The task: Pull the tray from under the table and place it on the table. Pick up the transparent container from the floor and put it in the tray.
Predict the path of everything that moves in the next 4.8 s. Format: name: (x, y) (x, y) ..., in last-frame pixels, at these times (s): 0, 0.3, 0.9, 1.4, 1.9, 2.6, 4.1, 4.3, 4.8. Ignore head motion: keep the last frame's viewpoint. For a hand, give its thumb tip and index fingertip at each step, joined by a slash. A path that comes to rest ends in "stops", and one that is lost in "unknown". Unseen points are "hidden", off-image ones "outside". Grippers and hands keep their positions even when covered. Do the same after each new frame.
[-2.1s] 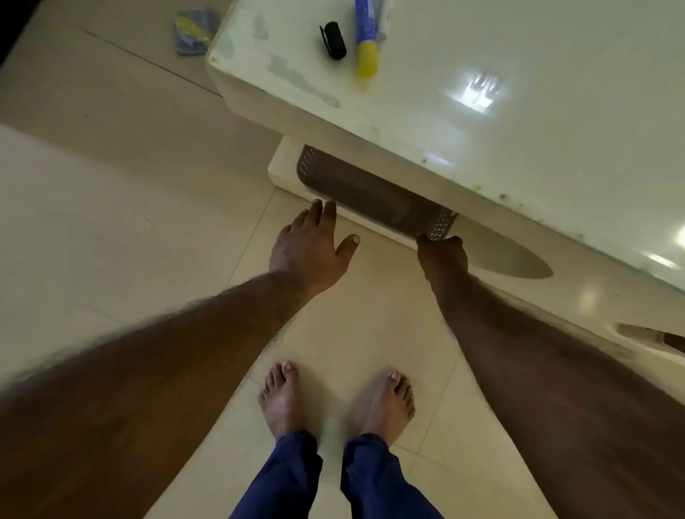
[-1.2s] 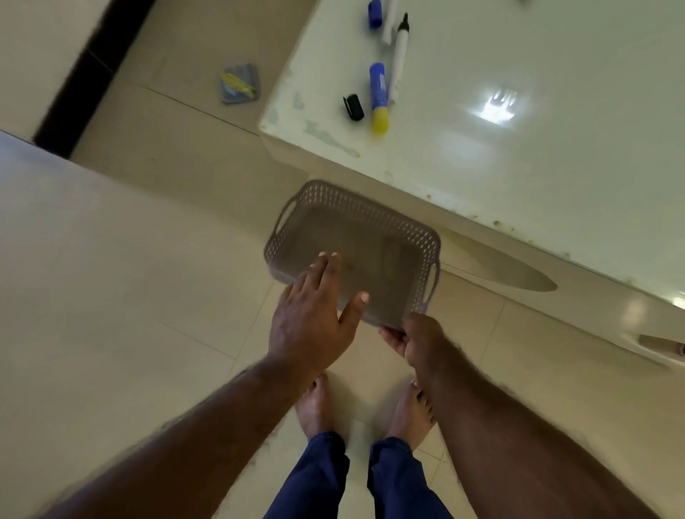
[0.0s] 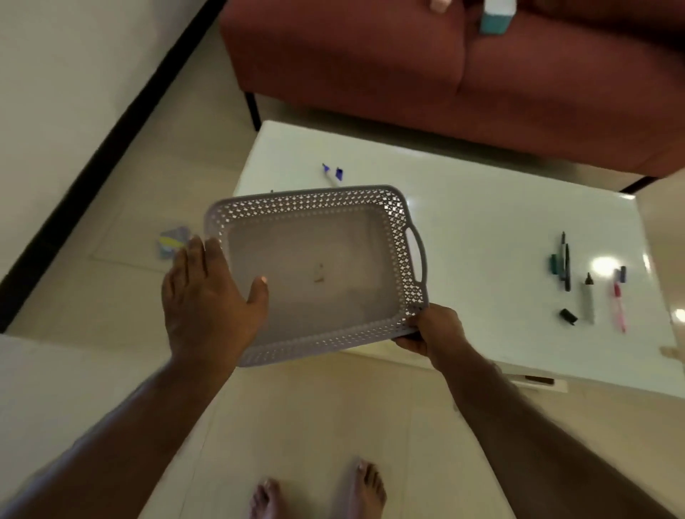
gray perforated plastic tray: (316, 273) (400, 274) (437, 247) (447, 222) (455, 219) stops
left hand: (259, 281)/(207, 244) (323, 286)/(310, 289) (363, 268)/(366, 264) (389, 246)/(381, 238) (401, 243)/(379, 218) (241, 223)/(160, 77) outside outside outside
right hand: (411, 322)/(403, 315) (482, 334)/(476, 326) (499, 308)/(498, 308) (505, 274)/(507, 274) (514, 258)/(501, 277) (343, 203)/(379, 115) outside outside outside/(22, 67)

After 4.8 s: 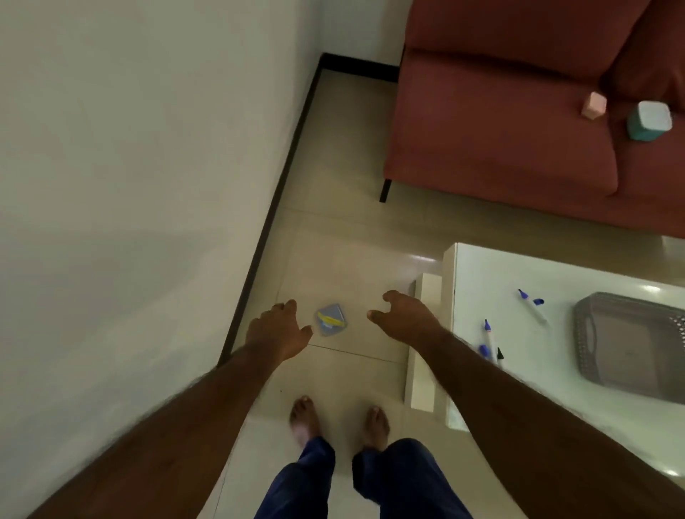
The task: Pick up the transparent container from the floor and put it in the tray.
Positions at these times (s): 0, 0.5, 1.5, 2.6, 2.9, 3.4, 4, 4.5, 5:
transparent container with blue-gray lid: (331, 319) (331, 319) (333, 311) (481, 130) (541, 94) outside outside (680, 344) (617, 322)
left hand: (313, 326)/(291, 301) (323, 316)/(308, 307) (323, 310)/(314, 301) (449, 98)/(428, 101) (511, 43)/(479, 55) (651, 227)/(650, 189) outside outside (662, 351)/(643, 309)
right hand: (369, 313)/(387, 298) (336, 315)/(347, 314) (337, 315)/(344, 315) (494, 168)/(511, 146) (560, 143)/(578, 113) outside outside outside (633, 334)/(629, 335)

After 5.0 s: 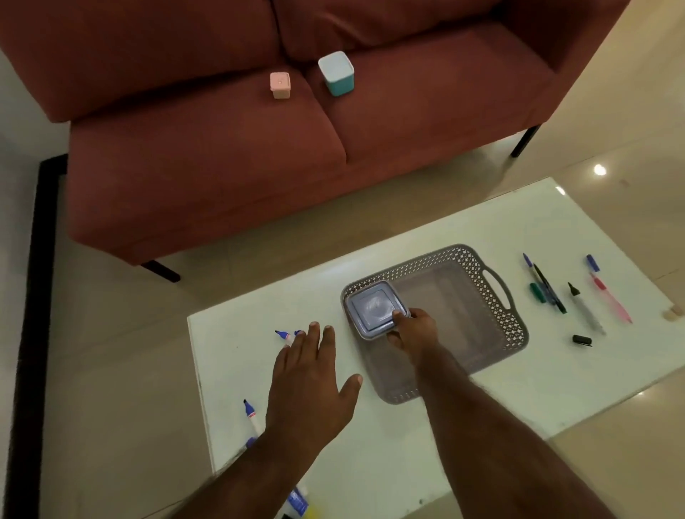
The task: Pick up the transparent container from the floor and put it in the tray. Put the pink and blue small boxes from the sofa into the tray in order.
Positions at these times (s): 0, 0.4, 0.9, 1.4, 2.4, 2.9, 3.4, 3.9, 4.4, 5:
left hand: (360, 367)/(326, 317) (355, 359)/(321, 312) (326, 358)/(283, 308) outside outside outside outside outside outside outside
right hand: (396, 314)/(395, 317) (394, 318)/(397, 327) (394, 328)/(405, 334) (74, 376)/(165, 271) outside outside outside outside outside outside

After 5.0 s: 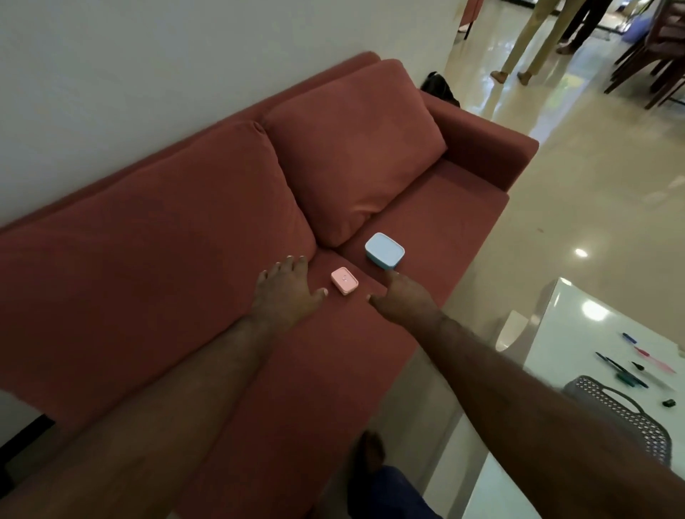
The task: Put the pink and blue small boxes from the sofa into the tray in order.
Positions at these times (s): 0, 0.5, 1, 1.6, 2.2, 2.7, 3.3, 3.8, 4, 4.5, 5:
small pink box: (344, 280) (344, 280) (340, 276) (386, 283) (524, 319) (636, 427) (595, 411) (575, 398) (581, 401) stops
left hand: (325, 287)/(301, 254) (346, 270)/(325, 249) (350, 277)/(332, 256) (380, 275)/(361, 252) (465, 296)/(451, 259) (544, 349)/(536, 311) (557, 365)/(552, 334) (526, 370)/(517, 344) (526, 367)/(520, 341) (512, 350)/(502, 325) (437, 273)/(424, 251)
right hand: (366, 296)/(384, 278) (361, 279)/(369, 272) (336, 284)/(345, 271) (383, 291)/(394, 279) (515, 323)/(538, 321) (622, 423)/(657, 431) (597, 422)/(610, 412) (585, 406)/(584, 387) (591, 414)/(603, 400) (587, 380)/(599, 377) (463, 285)/(469, 278)

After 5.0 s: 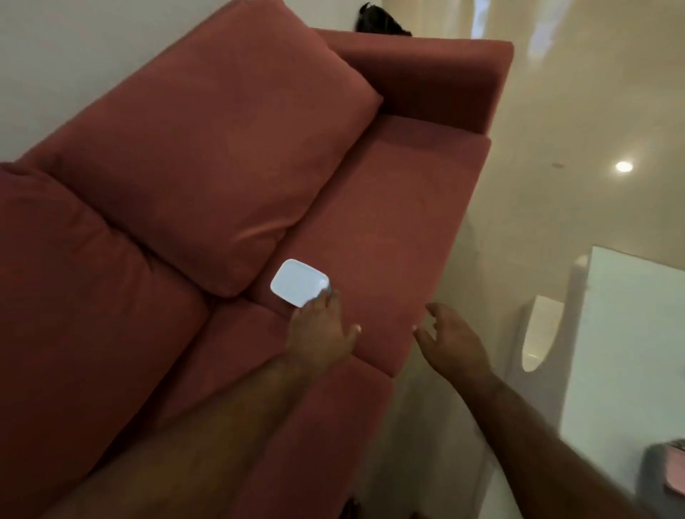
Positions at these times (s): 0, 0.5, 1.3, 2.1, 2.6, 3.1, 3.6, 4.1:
small blue box with pale lid: (300, 284) (302, 284) (432, 307) outside outside outside outside outside
left hand: (358, 325)/(334, 288) (276, 281)/(261, 275) (403, 301)/(395, 300) (658, 495)/(632, 422) (667, 512)/(643, 443) (662, 516)/(636, 447) outside/(684, 455) outside
right hand: (414, 329)/(426, 309) (309, 307)/(323, 306) (451, 304)/(465, 316) outside outside outside outside unknown

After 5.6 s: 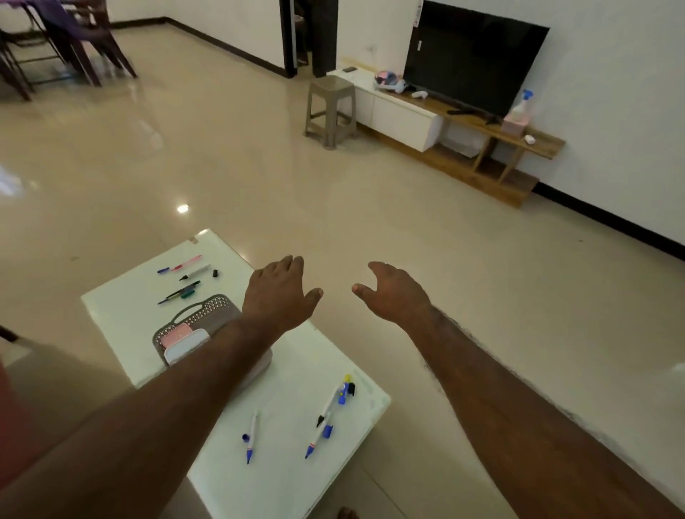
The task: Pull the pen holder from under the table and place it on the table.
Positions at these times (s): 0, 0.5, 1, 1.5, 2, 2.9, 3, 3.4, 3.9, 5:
left hand: (320, 288)/(298, 259) (366, 270)/(343, 237) (443, 228)/(420, 208) (429, 190)/(407, 176) (375, 144)/(353, 133) (296, 131)/(270, 132) (285, 138)/(259, 141) (248, 162)/(224, 171) (226, 169)/(206, 182) (229, 261)/(222, 274)
right hand: (355, 284)/(372, 265) (399, 264)/(414, 240) (466, 222)/(470, 207) (447, 184)/(446, 173) (386, 141)/(383, 131) (302, 121)/(286, 115) (290, 124)/(273, 119) (251, 142)/(235, 139) (226, 149)/(208, 151) (251, 235)/(245, 239)

